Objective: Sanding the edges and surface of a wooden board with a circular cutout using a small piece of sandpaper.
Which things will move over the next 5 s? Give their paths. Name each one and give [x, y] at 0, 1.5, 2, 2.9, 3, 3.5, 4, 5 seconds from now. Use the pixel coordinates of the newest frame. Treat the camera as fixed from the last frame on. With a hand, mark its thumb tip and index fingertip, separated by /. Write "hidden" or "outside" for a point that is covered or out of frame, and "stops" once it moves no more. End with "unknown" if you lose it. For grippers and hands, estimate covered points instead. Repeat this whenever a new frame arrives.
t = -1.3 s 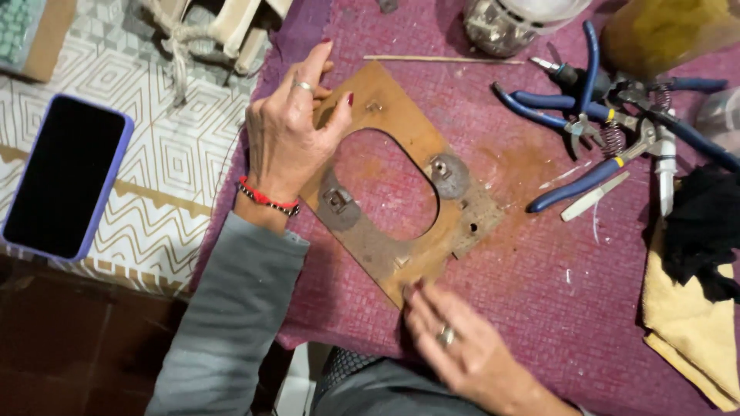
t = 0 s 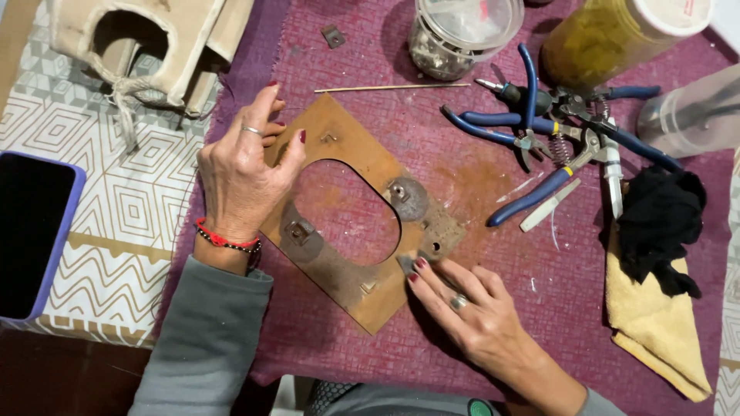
small piece of gray sandpaper: [408, 265] [395, 255] [396, 257] [453, 233] [447, 238] [444, 218] [449, 225] [452, 223]
left hand: [294, 135]/[272, 84] [302, 140]/[273, 84] [305, 142]/[275, 85] [304, 144]/[276, 84] [306, 143]/[278, 83] stops
right hand: [430, 304]/[414, 275] [423, 301]/[401, 264] [427, 303]/[404, 265] [460, 273]/[452, 250] [457, 274]/[447, 254] [462, 269]/[448, 233] [474, 284]/[452, 240] [475, 285]/[456, 239]

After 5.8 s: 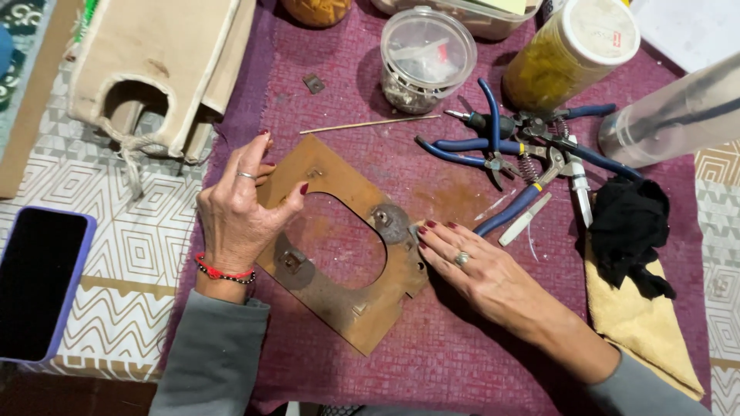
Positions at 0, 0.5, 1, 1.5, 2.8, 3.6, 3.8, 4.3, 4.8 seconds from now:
small piece of gray sandpaper: [415, 233] [409, 236] [403, 236] [404, 237] [431, 247] [433, 250] [427, 271] [431, 261] [418, 245]
right hand: [446, 281]/[422, 246] [451, 279]/[421, 251] [452, 282]/[414, 252] [452, 284]/[416, 254] [470, 298]/[439, 261] [454, 303]/[433, 264] [420, 320]/[423, 283] [421, 310]/[425, 274] [414, 283]/[413, 256]

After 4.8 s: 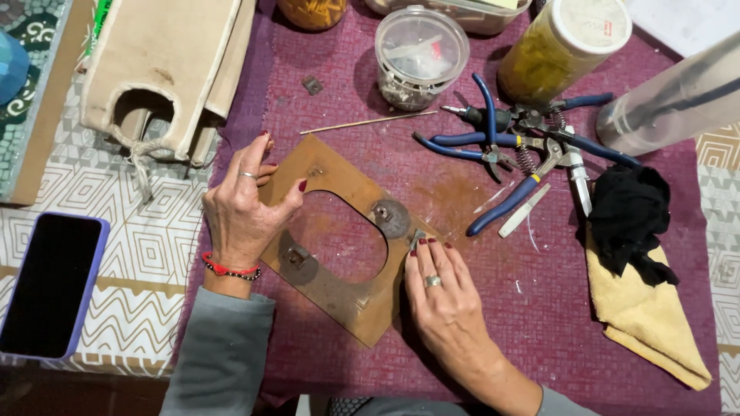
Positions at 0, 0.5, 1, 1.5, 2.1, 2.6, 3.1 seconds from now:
small piece of gray sandpaper: [417, 239] [410, 246] [408, 269] [421, 247] [427, 258] [403, 277] [420, 234]
right hand: [415, 278]/[413, 251] [414, 296]/[405, 263] [434, 317]/[417, 285] [452, 282]/[433, 254] [431, 294]/[423, 275] [423, 316]/[411, 286] [436, 282]/[424, 248]

